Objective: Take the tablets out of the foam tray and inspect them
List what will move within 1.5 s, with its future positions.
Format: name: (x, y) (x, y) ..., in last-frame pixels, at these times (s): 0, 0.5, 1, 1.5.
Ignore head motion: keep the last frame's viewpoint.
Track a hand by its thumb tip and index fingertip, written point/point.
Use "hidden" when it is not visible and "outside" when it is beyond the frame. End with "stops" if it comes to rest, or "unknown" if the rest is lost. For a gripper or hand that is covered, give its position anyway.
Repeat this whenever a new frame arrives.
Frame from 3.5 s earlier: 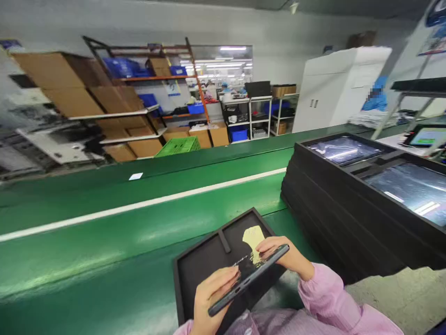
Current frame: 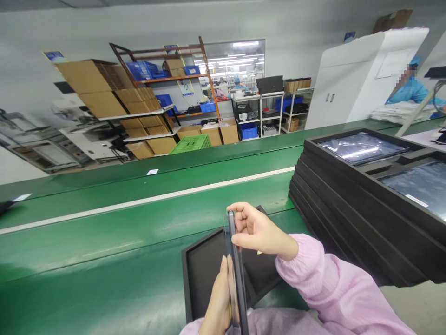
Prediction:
dark tablet in clear plastic sleeve: (235, 274) (229, 259) (205, 265) (220, 260)
right hand: (233, 243)/(226, 213) (228, 247)/(218, 222) (242, 227)/(241, 232) (247, 229)/(247, 233)

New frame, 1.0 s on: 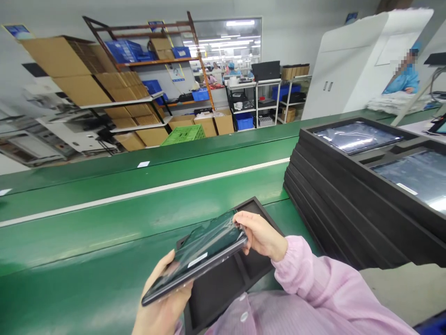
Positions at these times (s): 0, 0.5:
dark tablet in clear plastic sleeve: (197, 255) (212, 250)
left hand: (177, 262)/(171, 260) (181, 253)/(177, 256)

